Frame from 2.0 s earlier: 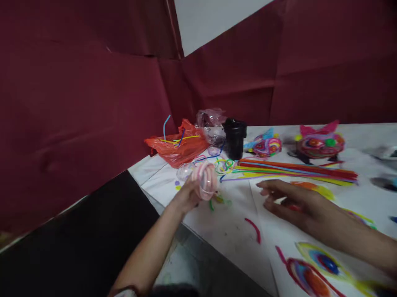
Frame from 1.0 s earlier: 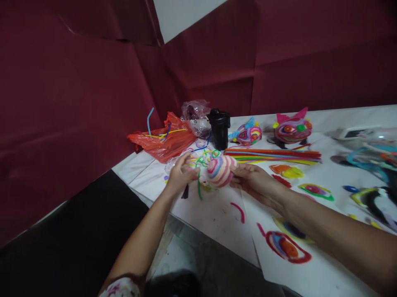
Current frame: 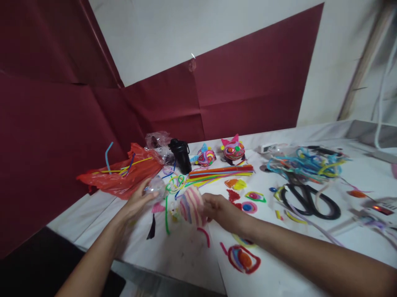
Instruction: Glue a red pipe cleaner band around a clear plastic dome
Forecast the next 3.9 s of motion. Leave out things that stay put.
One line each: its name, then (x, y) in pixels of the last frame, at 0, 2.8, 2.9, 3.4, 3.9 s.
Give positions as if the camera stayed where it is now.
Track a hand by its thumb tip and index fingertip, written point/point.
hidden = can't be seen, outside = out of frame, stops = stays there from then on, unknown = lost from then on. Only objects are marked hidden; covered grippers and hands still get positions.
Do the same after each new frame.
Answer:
clear plastic dome: (154, 190) (175, 197) (180, 195) (215, 200) (211, 181)
left hand: (157, 190)/(153, 179) (160, 188)/(177, 185) (166, 186)/(184, 185) (205, 188)/(209, 182) (217, 184)/(202, 168)

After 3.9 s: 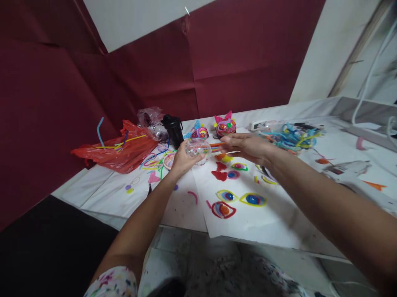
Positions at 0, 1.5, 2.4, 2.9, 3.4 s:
clear plastic dome: (198, 151) (205, 146) (216, 141) (204, 145) (201, 150)
left hand: (204, 156)/(192, 142) (208, 154)/(200, 131) (206, 150)/(207, 148) (201, 141)/(203, 138) (198, 141)/(199, 141)

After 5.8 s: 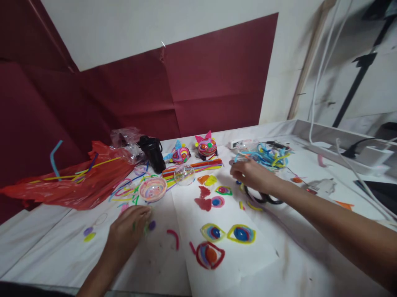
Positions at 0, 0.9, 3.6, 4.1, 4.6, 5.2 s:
long red pipe cleaner: hidden (216, 157) (217, 261) (238, 254) (214, 195) (207, 187)
left hand: (147, 215)/(150, 212) (213, 162)/(212, 163) (166, 269)/(176, 265) (193, 247)/(200, 241) (179, 197)/(182, 199) (170, 192)/(174, 193)
right hand: (232, 170)/(229, 174) (218, 158)/(219, 155) (272, 283)/(253, 274) unknown

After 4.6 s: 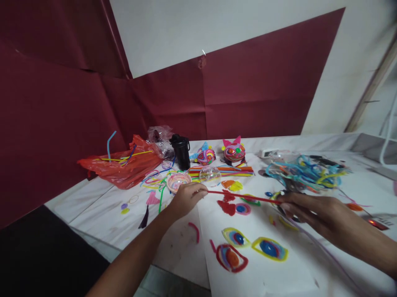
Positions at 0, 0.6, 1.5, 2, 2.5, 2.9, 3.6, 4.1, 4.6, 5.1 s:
clear plastic dome: (210, 177) (210, 177) (210, 177) (210, 176) (213, 169) (216, 160) (246, 163) (237, 170) (246, 183) (248, 189)
long red pipe cleaner: (243, 196) (234, 189) (205, 166) (206, 167) (205, 161) (222, 166) (268, 158) (273, 164) (325, 242) (252, 217)
left hand: (206, 192)/(208, 194) (196, 186)/(199, 189) (184, 173)/(183, 175) (188, 175)/(186, 178) (189, 176)/(188, 179) (198, 180)/(197, 184) (237, 182)/(229, 182) (228, 182)/(222, 182) (238, 195)/(236, 200) (240, 201)/(237, 205)
right hand: (286, 205)/(277, 207) (275, 193)/(270, 194) (222, 174)/(224, 173) (213, 170)/(220, 173) unknown

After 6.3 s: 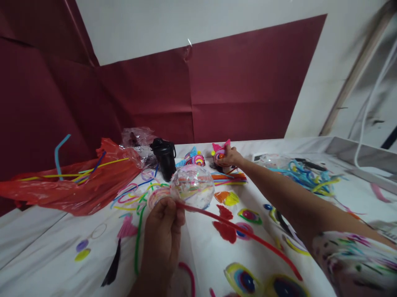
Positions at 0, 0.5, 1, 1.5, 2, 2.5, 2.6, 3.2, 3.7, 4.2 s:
clear plastic dome: (192, 187) (191, 187) (191, 190) (207, 197) (243, 209) outside outside outside (359, 295) (310, 263)
long red pipe cleaner: (242, 230) (239, 227) (238, 223) (258, 238) outside outside hidden outside outside outside
left hand: (177, 199)/(174, 205) (175, 199)/(174, 205) (177, 199)/(175, 205) (196, 209)/(194, 215) (233, 232)/(223, 235) unknown
right hand: (216, 161)/(225, 149) (220, 153)/(223, 151) unknown

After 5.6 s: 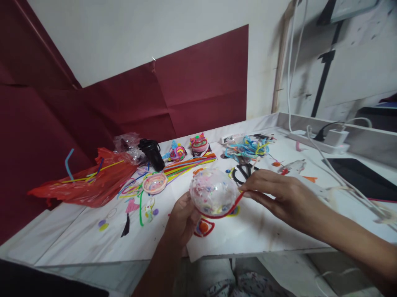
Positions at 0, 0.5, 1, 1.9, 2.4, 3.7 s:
clear plastic dome: hidden hidden (216, 191) (213, 185) (215, 185) (223, 185)
long red pipe cleaner: (233, 207) (235, 219) (234, 211) (235, 208) (239, 202) (248, 205)
right hand: (247, 193)/(241, 193) (247, 198)/(242, 198) (247, 191)/(242, 192) (247, 205)/(243, 205) (247, 200)/(247, 203) (259, 198)/(257, 193)

